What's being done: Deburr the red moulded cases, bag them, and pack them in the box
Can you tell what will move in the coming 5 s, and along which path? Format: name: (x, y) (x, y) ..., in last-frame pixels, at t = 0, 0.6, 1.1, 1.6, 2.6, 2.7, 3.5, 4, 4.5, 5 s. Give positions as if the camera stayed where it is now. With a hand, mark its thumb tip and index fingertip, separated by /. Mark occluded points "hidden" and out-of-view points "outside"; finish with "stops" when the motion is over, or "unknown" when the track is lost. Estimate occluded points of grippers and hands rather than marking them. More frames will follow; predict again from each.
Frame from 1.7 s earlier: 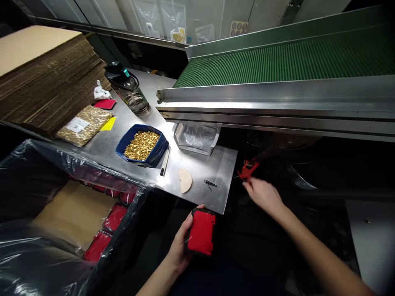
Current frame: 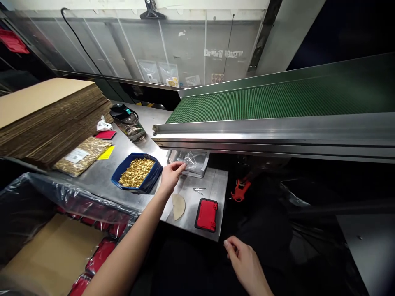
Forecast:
red moulded case with black rim: (207, 215) (207, 215) (207, 215) (207, 215) (207, 215) (207, 213) (211, 267) (214, 253) (208, 234) (208, 229)
small clear plastic bag: (190, 162) (225, 211) (227, 249) (215, 242) (186, 265) (189, 264) (205, 254) (211, 245) (203, 233) (207, 227)
left hand: (189, 164)/(186, 165) (202, 218)/(207, 227) (216, 243)/(220, 249) (202, 239)/(200, 235) (179, 251)/(172, 270) (181, 249)/(175, 268) (200, 249)/(194, 264) (210, 256)/(212, 256) (194, 227)/(193, 233) (194, 227)/(194, 233)
right hand: (226, 240)/(226, 253) (207, 232)/(209, 227) (220, 246)/(223, 253) (234, 231)/(230, 235) (209, 232)/(205, 236) (206, 225)/(202, 228) (222, 293)/(218, 294) (224, 275)/(222, 277) (219, 245)/(213, 241) (229, 230)/(228, 230)

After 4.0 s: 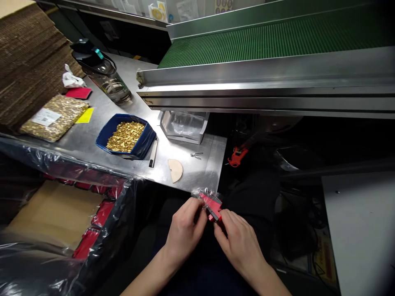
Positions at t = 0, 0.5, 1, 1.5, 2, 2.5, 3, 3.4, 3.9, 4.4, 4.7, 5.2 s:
red moulded case with black rim: (212, 206) (206, 191) (205, 187) (206, 187) (207, 195) (210, 195) (208, 196) (210, 194) (211, 204) (203, 218) (208, 215) (214, 218)
small clear plastic bag: (207, 201) (199, 191) (203, 187) (204, 188) (205, 197) (208, 201) (208, 194) (211, 192) (211, 208) (201, 225) (206, 216) (213, 220)
left hand: (206, 209)/(209, 209) (190, 187)/(189, 192) (190, 187)/(190, 192) (191, 189)/(191, 196) (185, 201)/(176, 214) (188, 201)/(179, 217) (216, 207)/(214, 184) (215, 204)/(215, 183) (213, 204)/(210, 184) (204, 194)/(220, 210) (187, 203)/(213, 216) (212, 254)/(205, 195)
right hand: (219, 223)/(216, 225) (215, 200)/(209, 198) (224, 189)/(223, 189) (222, 187)/(223, 193) (229, 195)/(232, 202) (230, 199)/(231, 207) (214, 180)/(212, 184) (209, 193)/(214, 174) (216, 189)/(216, 191) (218, 201)/(216, 204) (223, 220)/(220, 225) (217, 239)/(217, 238)

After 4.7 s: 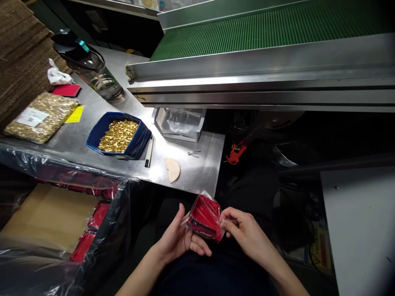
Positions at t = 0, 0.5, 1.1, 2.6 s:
red moulded case with black rim: (206, 218) (212, 221) (216, 236) (208, 222)
small clear plastic bag: (205, 217) (212, 222) (216, 240) (208, 222)
left hand: (184, 204)/(212, 216) (212, 257)/(203, 197) (208, 209)/(216, 199) (200, 201)/(209, 211)
right hand: (222, 221)/(219, 226) (217, 242)/(216, 241) (222, 209)/(219, 212) (215, 231)/(210, 236)

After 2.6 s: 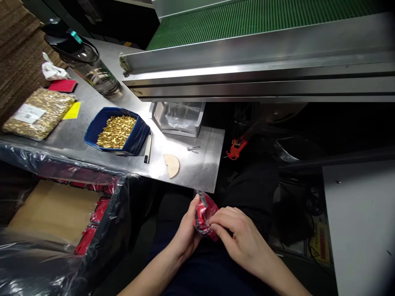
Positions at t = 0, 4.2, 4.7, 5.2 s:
pinch of small brass inserts: hidden hidden (112, 128) (152, 144)
left hand: (199, 196)/(207, 206) (123, 131)/(122, 131) (119, 126)/(115, 130) (151, 141)/(151, 142)

